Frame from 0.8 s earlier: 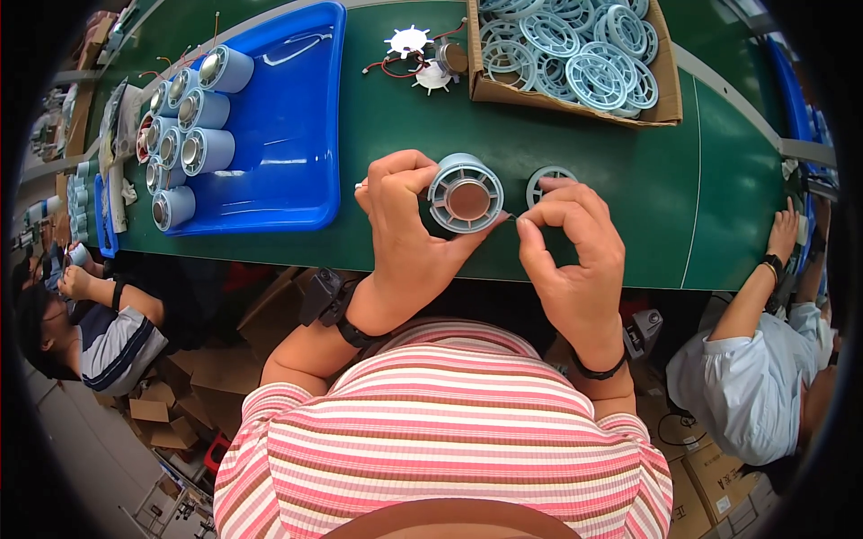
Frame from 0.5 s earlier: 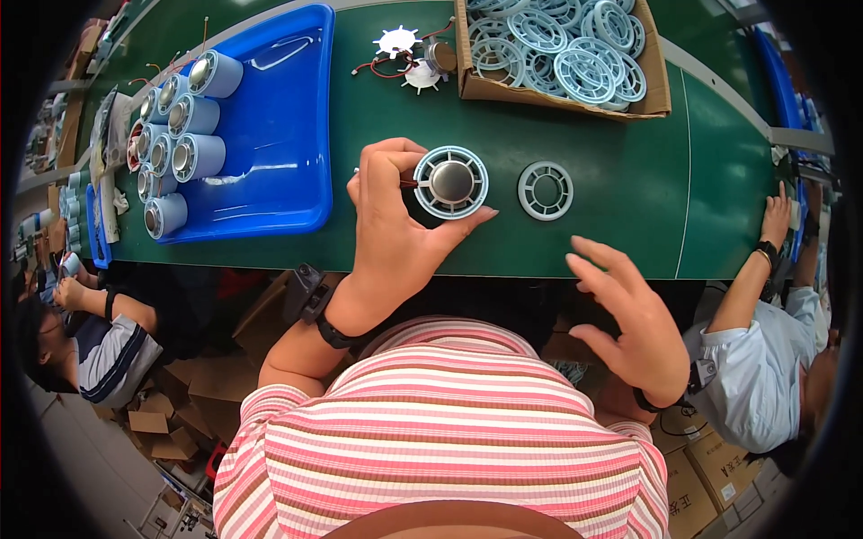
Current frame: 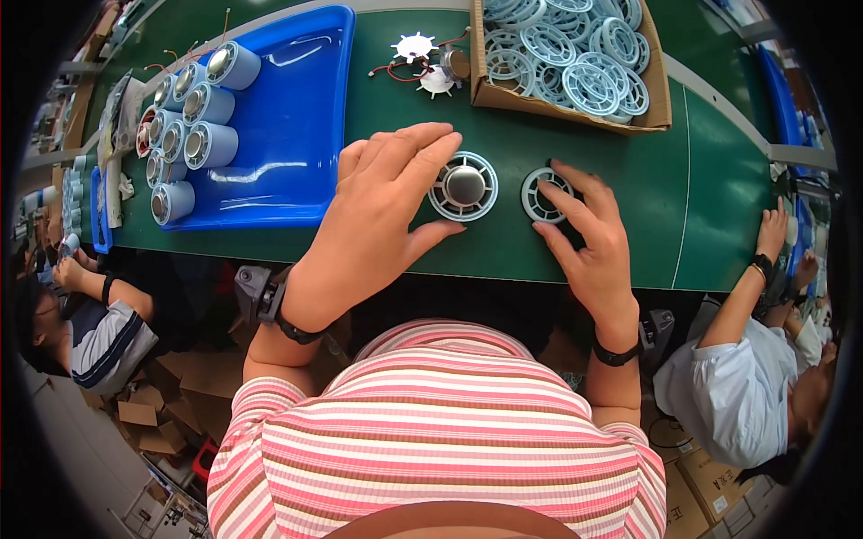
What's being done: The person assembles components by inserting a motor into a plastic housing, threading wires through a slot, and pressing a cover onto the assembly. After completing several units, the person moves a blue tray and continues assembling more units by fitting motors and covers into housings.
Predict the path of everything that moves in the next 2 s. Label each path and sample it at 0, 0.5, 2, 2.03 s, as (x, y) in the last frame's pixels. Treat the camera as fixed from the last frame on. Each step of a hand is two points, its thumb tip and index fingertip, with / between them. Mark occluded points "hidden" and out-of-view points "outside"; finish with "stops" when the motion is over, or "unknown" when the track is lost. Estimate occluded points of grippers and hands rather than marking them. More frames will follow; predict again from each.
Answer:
light blue cylindrical housing with motor: (462, 186) (511, 198) (514, 207) (514, 207)
light blue spoked ring cover: (546, 195) (516, 194) stops
left hand: (441, 219)/(456, 138) (514, 240)/(520, 166) (509, 243)/(524, 178) (509, 243)/(522, 180)
right hand: (547, 225)/(547, 185) (516, 232)/(534, 154) (514, 238)/(527, 165) (513, 238)/(527, 164)

